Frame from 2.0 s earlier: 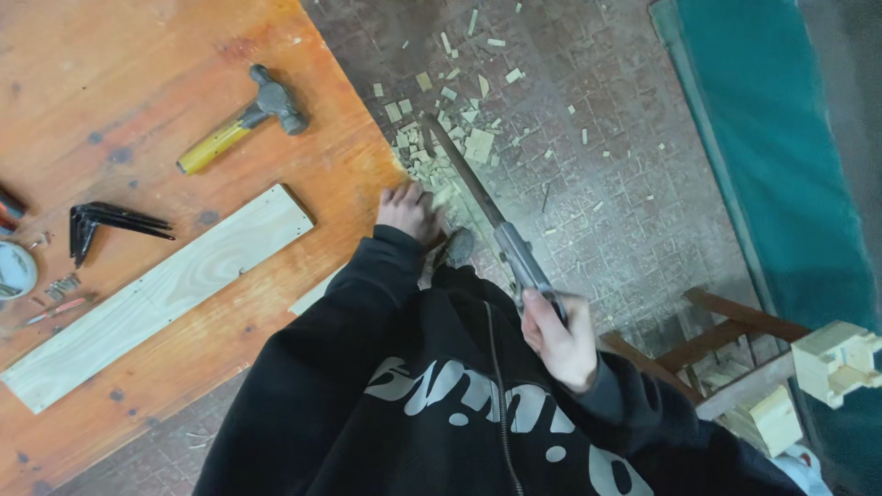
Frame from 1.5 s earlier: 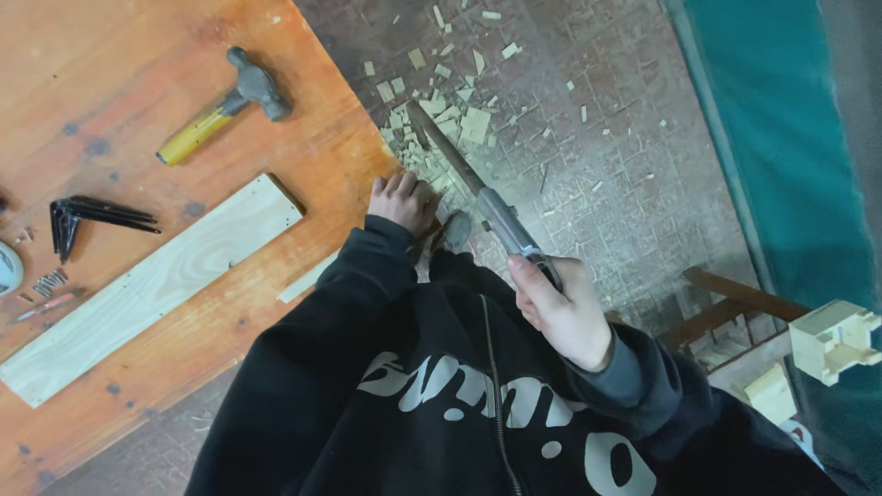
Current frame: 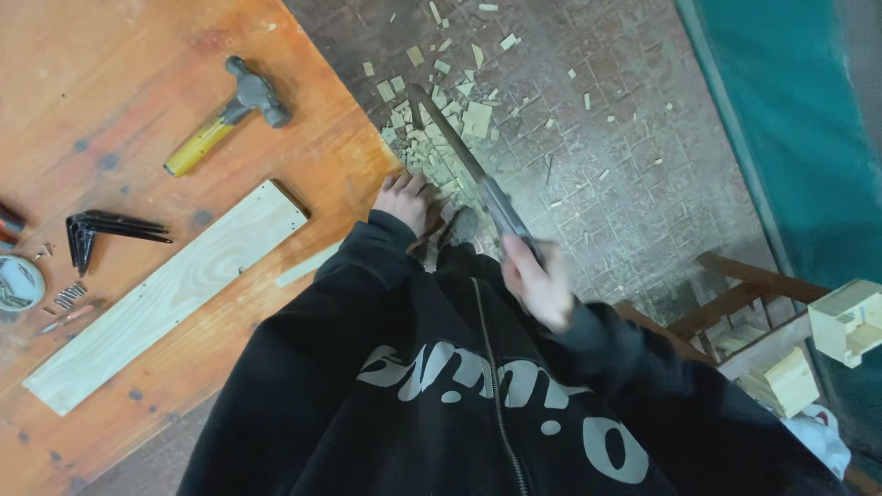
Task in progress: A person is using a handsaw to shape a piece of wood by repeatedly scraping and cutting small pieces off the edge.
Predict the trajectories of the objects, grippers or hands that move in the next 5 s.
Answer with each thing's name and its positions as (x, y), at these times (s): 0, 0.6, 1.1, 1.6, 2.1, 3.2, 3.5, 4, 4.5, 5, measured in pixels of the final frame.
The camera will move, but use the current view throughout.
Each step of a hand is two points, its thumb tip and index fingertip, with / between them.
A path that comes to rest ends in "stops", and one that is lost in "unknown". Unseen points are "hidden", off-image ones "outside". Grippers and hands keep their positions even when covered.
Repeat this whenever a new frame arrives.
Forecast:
hacksaw with grey handle: (484, 185) (462, 147) (516, 226) (533, 247) (511, 250) (487, 211) (474, 197) stops
thin pale wooden strip: (306, 267) (308, 258) (310, 276) (424, 201) (426, 203) (429, 203) (434, 209) stops
left hand: (437, 207)/(430, 194) (435, 204)/(428, 198) (431, 191)/(423, 181) (427, 211)/(421, 190) (410, 228)/(403, 209) (411, 222)/(403, 213) (415, 229)/(410, 217) (419, 230)/(407, 215) (419, 233)/(406, 217) (438, 223)/(417, 212)
right hand: (508, 229)/(512, 277) (474, 202)/(477, 242) (559, 287)/(565, 340) (584, 307)/(588, 353) (558, 311)/(569, 367) (510, 294)/(535, 314) (493, 267)/(511, 292) (494, 260)/(510, 285) stops

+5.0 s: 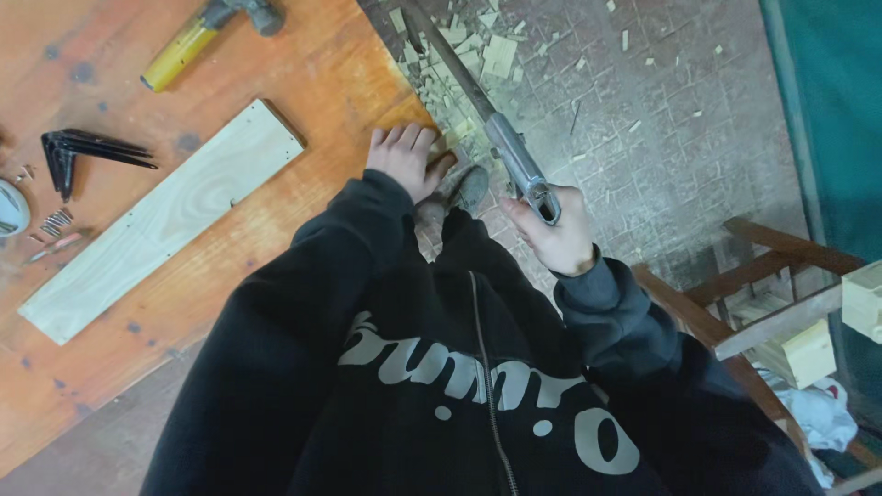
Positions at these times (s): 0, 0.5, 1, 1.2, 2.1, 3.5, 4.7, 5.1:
hacksaw with grey handle: (493, 124) (495, 105) (517, 154) (518, 139) (503, 114) (525, 152) (532, 162) (478, 66)
thin pale wooden strip: (444, 143) (297, 246) (302, 242) (301, 238) (303, 225) (295, 221) (463, 133) (457, 131)
left hand: (452, 157)/(429, 143) (433, 158)/(436, 140) (440, 142)/(437, 136) (447, 147)/(441, 139) (450, 147)/(440, 147) (446, 149)/(439, 144) (445, 145)/(438, 140) (445, 134)/(437, 125)
right hand: (509, 198)/(533, 233) (529, 157)/(527, 208) (557, 220)/(559, 282) (560, 202)/(558, 264) (537, 171)/(525, 231) (559, 211)/(553, 272) (568, 239)/(562, 297) (494, 123)/(498, 180)

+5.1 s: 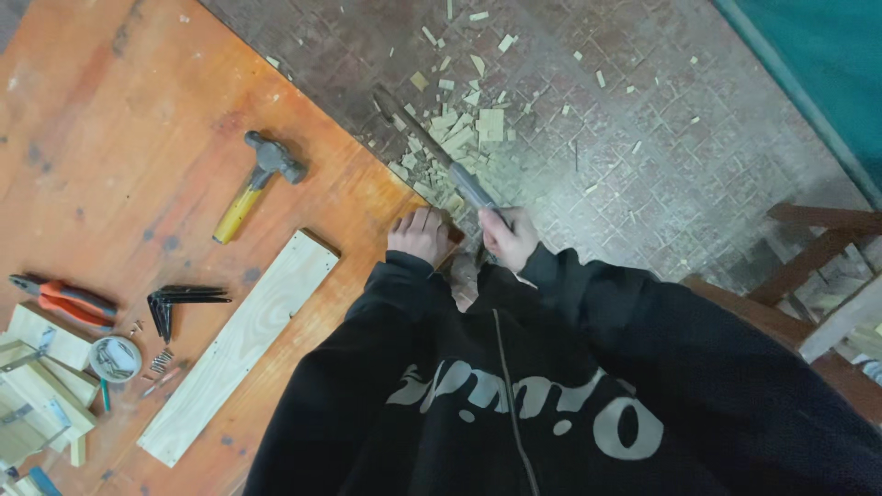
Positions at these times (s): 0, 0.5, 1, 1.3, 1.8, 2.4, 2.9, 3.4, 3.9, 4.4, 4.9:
hacksaw with grey handle: (452, 168) (512, 219) (500, 210) (535, 251) (507, 249) (499, 194) (539, 220) (494, 228) (481, 237) (473, 241) (463, 221)
thin pale wooden strip: (454, 214) (448, 214) (338, 324) (342, 322) (339, 333) (332, 336) (427, 216) (427, 222) (426, 222) (327, 331) (326, 331)
left hand: (445, 220)/(436, 214) (438, 223)/(435, 222) (443, 226)/(436, 219) (451, 222)/(441, 221) (449, 227)/(436, 221) (441, 245)/(441, 244) (435, 225)/(421, 211) (437, 223)/(419, 217) (436, 223)/(416, 216) stops
right hand: (477, 206)/(494, 250) (568, 257)/(571, 312) (550, 257)/(557, 313) (587, 314)/(603, 357) (551, 300)/(563, 349) (514, 223)/(534, 264) (557, 272)/(568, 312) (522, 280)/(545, 315) (504, 289)/(542, 332) (500, 294)/(530, 330) (488, 272)/(516, 303)

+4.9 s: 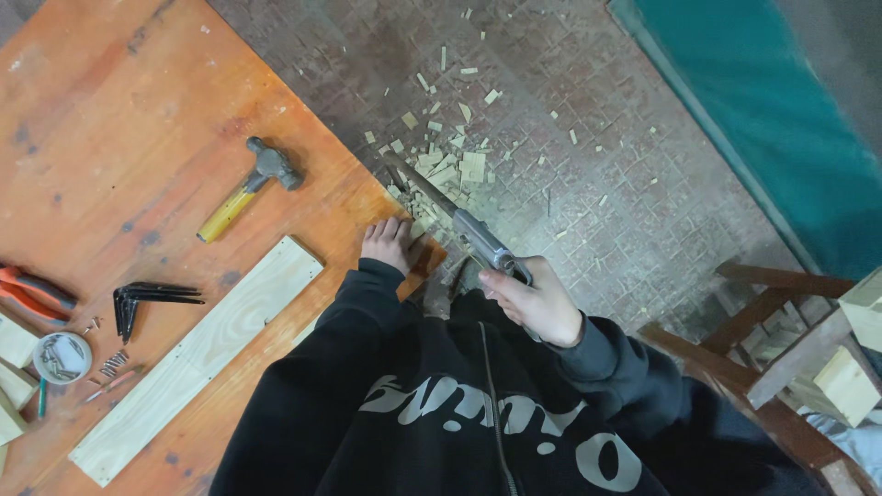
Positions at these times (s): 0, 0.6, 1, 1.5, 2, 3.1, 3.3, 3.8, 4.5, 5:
hacksaw with grey handle: (460, 220) (429, 192) (450, 212) (418, 177) (434, 186) (417, 165) (417, 199) (424, 213) (452, 215) (445, 204)
thin pale wooden strip: (305, 333) (310, 326) (310, 326) (310, 318) (307, 297) (412, 206) (412, 212) (424, 229) stops
left hand: (424, 236)/(408, 224) (417, 241)/(407, 223) (415, 233)/(401, 219) (409, 239)/(409, 226) (421, 244)/(418, 230) (413, 216)/(393, 217) (418, 224)/(399, 222) (432, 242)/(412, 234) (440, 238)/(415, 232) (436, 235)/(416, 230)
right hand: (480, 270)/(504, 300) (442, 238)/(462, 263) (465, 266)/(496, 303) (435, 221)/(451, 248) (444, 234)/(457, 265) (438, 218)/(477, 236) (435, 261)/(480, 272) (453, 264)/(482, 271) (477, 261)/(513, 278) (469, 253)/(501, 274)

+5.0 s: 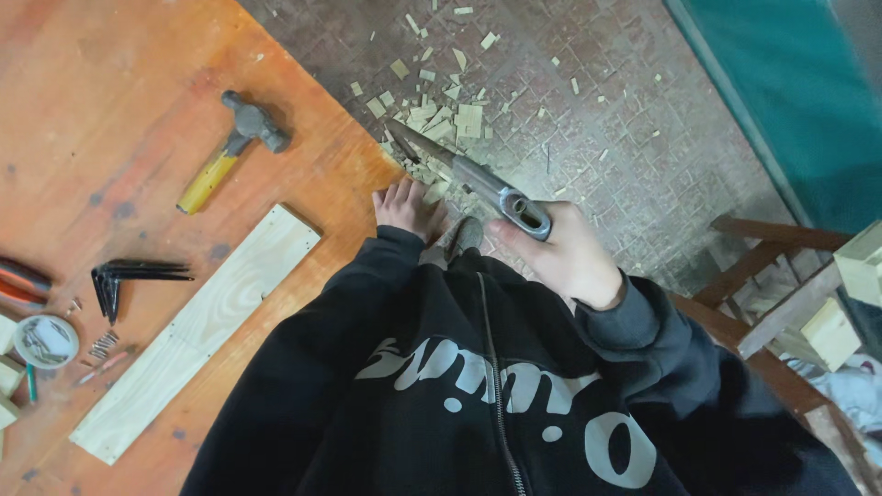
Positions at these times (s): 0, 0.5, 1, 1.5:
hacksaw with grey handle: (466, 171) (462, 180) (465, 184) (433, 165)
right hand: (494, 227)/(530, 250) (501, 230)/(533, 261) (511, 222)/(538, 264) (474, 203)/(499, 245)

